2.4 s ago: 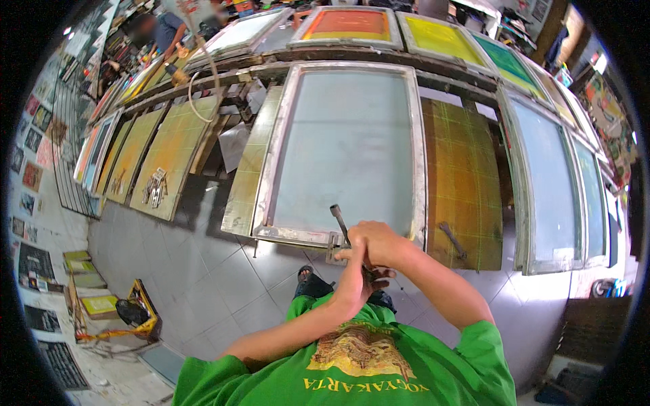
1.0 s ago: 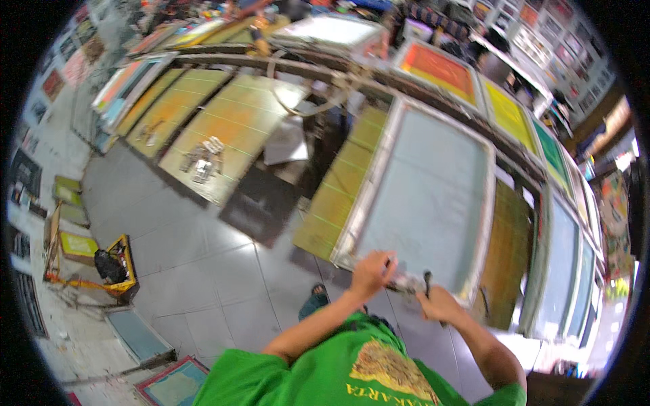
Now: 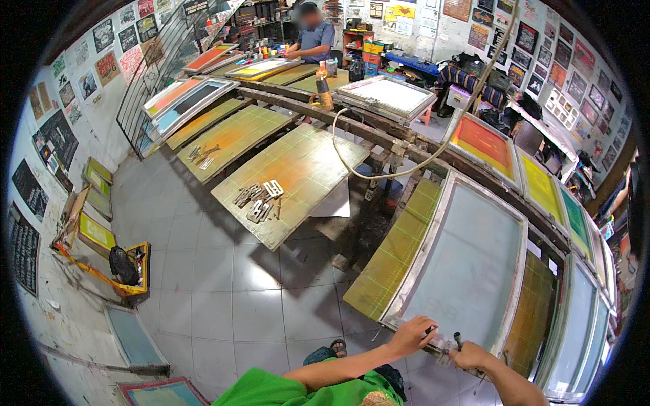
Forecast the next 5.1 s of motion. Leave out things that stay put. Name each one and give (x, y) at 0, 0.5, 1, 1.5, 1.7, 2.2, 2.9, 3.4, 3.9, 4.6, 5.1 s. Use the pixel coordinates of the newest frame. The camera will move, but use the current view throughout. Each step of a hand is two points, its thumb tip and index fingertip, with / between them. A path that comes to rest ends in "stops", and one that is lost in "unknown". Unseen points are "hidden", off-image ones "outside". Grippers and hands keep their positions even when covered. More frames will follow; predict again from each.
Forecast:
T-handle socket wrench: (460, 351) (477, 349) (466, 354) (473, 331) (455, 350) (450, 360) (454, 364) (463, 361) (464, 360) (478, 361) (472, 355)
small dark hand tool: (429, 331) (423, 324) (423, 327) (423, 321) (422, 321) (435, 340) (437, 351) hidden hidden hidden (438, 350)
left hand: (435, 331)/(435, 324) (428, 323)/(426, 318) (431, 323)/(424, 321) (433, 319)/(423, 318) (431, 320)/(426, 318) (436, 352)/(444, 347) (444, 353)/(446, 346) (450, 352)/(450, 345) (449, 350)/(448, 344) (442, 353)/(446, 344) (443, 356)/(448, 345)
right hand: (451, 353)/(456, 359) (458, 352)/(461, 361) (449, 348)/(462, 359) (461, 348)/(463, 343) (449, 347)/(459, 346) (447, 353)/(453, 357) (465, 355)/(457, 353) (472, 339)/(466, 339) (471, 335)/(465, 337) (470, 361)/(474, 368) (460, 355)/(472, 364)

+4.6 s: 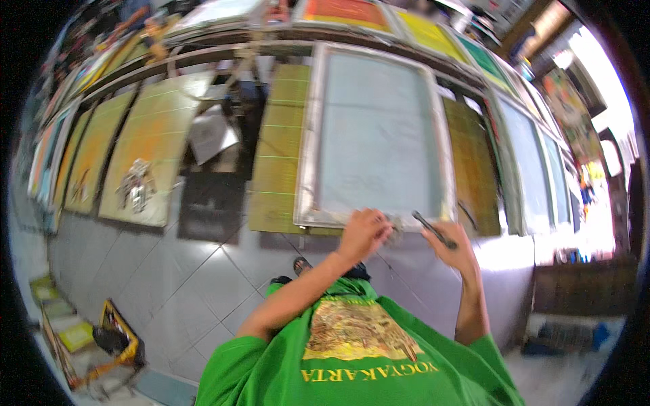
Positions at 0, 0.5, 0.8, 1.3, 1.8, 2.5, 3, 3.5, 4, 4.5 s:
T-handle socket wrench: (435, 230) (426, 225) (425, 218) (421, 236) (418, 237) (413, 236) (430, 221) (427, 224) (417, 228) (425, 223)
pale blue printing screen with metal frame: (374, 132) (382, 137) (382, 136) (384, 138) (383, 134) (377, 142) (374, 136) (384, 138) stops
left hand: (390, 234)/(390, 223) (394, 237)/(392, 223) (397, 237)/(393, 222) (390, 234)/(394, 227) (398, 238)/(394, 222) (396, 235)/(393, 227) (397, 238)/(394, 227) (399, 245)/(394, 218) stops
right hand: (425, 234)/(435, 239) (411, 230)/(431, 235) (411, 222)/(419, 236) (419, 243)/(422, 237) (403, 232)/(415, 235) (407, 227)/(410, 224) (431, 230)/(431, 229) (421, 232)/(428, 236) (414, 236)/(424, 235) (425, 234)/(433, 233)

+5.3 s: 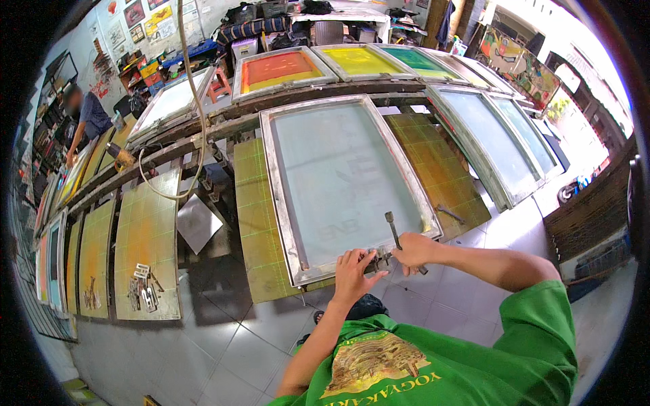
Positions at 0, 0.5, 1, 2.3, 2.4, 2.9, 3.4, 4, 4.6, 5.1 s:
T-handle socket wrench: (398, 244) (383, 252) (401, 258) (407, 246) (418, 241) (432, 258) (407, 245) (384, 244) (390, 245) (386, 249)
small dark hand tool: (370, 266) (366, 265) (366, 266) (369, 264) (367, 265) (292, 268) (258, 273) (367, 265) hidden hidden
pale blue printing screen with metal frame: (341, 183) (337, 180) (343, 177) (347, 183) (350, 186) (350, 183) (350, 183) (360, 179) stops
left hand: (384, 274)/(376, 251) (381, 269)/(375, 255) (374, 265)/(370, 258) (375, 266)/(371, 259) (377, 262)/(371, 258) (303, 255)/(297, 250) (263, 269)/(257, 265) (382, 262)/(372, 242) (376, 246)/(378, 230) (371, 217)/(383, 223)
right hand: (395, 254)/(407, 266) (396, 253)/(400, 248) (381, 260)/(390, 261) (401, 264)/(399, 257) (406, 253)/(406, 250) (422, 255)/(421, 263) (400, 253)/(409, 251) (390, 260)/(393, 257) (390, 256)/(393, 253) (391, 257)/(392, 251)

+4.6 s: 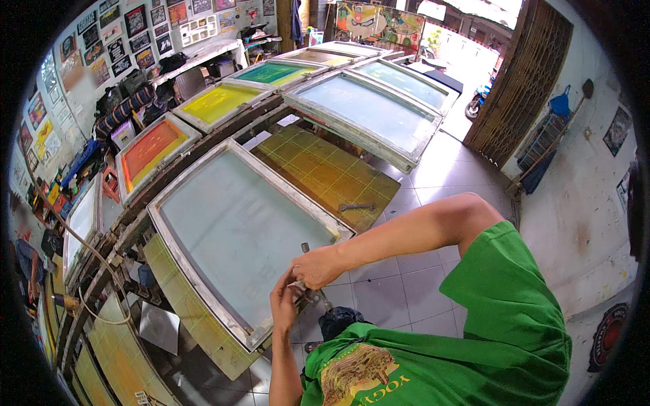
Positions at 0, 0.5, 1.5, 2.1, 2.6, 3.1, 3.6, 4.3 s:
small dark hand tool: hidden hidden (288, 302) (325, 300) (322, 303) (266, 308) stops
left hand: (295, 282)/(292, 265) (276, 260)/(291, 257) (282, 292)/(284, 285) (343, 296)/(331, 299) (348, 290)/(330, 303) (269, 292)/(267, 304) (271, 289)/(269, 301) (265, 293)/(267, 303)
right hand: (317, 282)/(318, 277) (315, 284)/(313, 278) (323, 274)/(325, 271) (324, 277)/(323, 273) (308, 274)/(304, 265) (304, 286)/(316, 292) (319, 280)/(327, 275) (312, 278)/(325, 280)

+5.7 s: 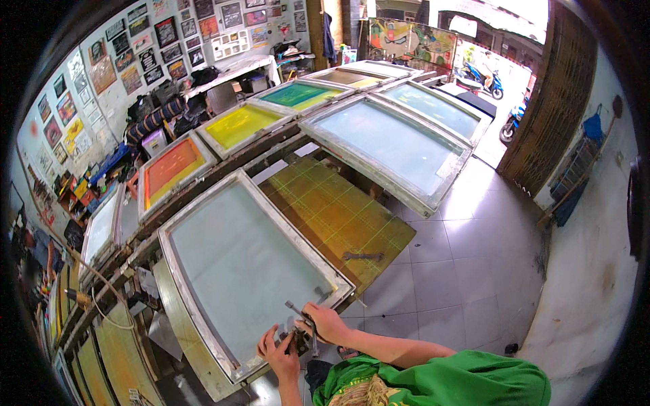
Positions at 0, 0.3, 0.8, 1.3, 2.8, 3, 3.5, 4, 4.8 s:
T-handle socket wrench: (309, 322) (306, 323) (303, 328) (298, 323) (314, 322) (318, 319) (324, 302) stops
small dark hand tool: (286, 345) (287, 341) (287, 343) (293, 343) (299, 339) stops
left hand: (296, 340)/(294, 334) (300, 338)/(295, 336) (301, 337)/(288, 335) (315, 337)/(285, 329) (306, 332)/(297, 331) stops
right hand: (298, 321)/(309, 314) (296, 324)/(306, 316) (303, 332)/(301, 324) (301, 332)/(312, 322) (306, 324)/(315, 329) (311, 318)/(319, 326) (319, 299)/(324, 309) stops

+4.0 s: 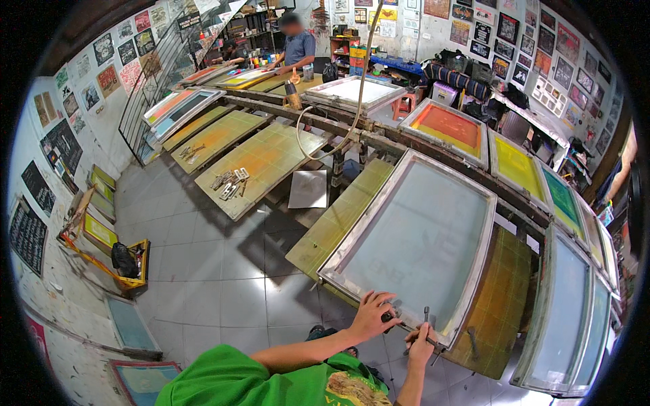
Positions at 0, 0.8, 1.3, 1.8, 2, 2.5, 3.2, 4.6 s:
T-handle socket wrench: (426, 331) (426, 329) (427, 329) (428, 330) (428, 328) (427, 332) (427, 331) (393, 350)
small dark hand tool: (387, 317) (388, 317) (388, 320) (391, 321) (390, 322) (392, 318) (394, 322) (306, 250)
left hand: (398, 321)/(394, 312) (398, 319)/(394, 310) (395, 322)/(394, 315) (398, 324)/(398, 315) (395, 323)/(396, 315) (399, 322)/(397, 313) (395, 324)/(398, 315) (315, 250)/(312, 245)
right hand: (428, 323)/(418, 329) (428, 323)/(418, 328) (429, 323)/(418, 328) (429, 323)/(419, 328) (429, 323)/(419, 327) (428, 325)/(419, 329) (427, 326)/(417, 330) (390, 335)/(386, 338)

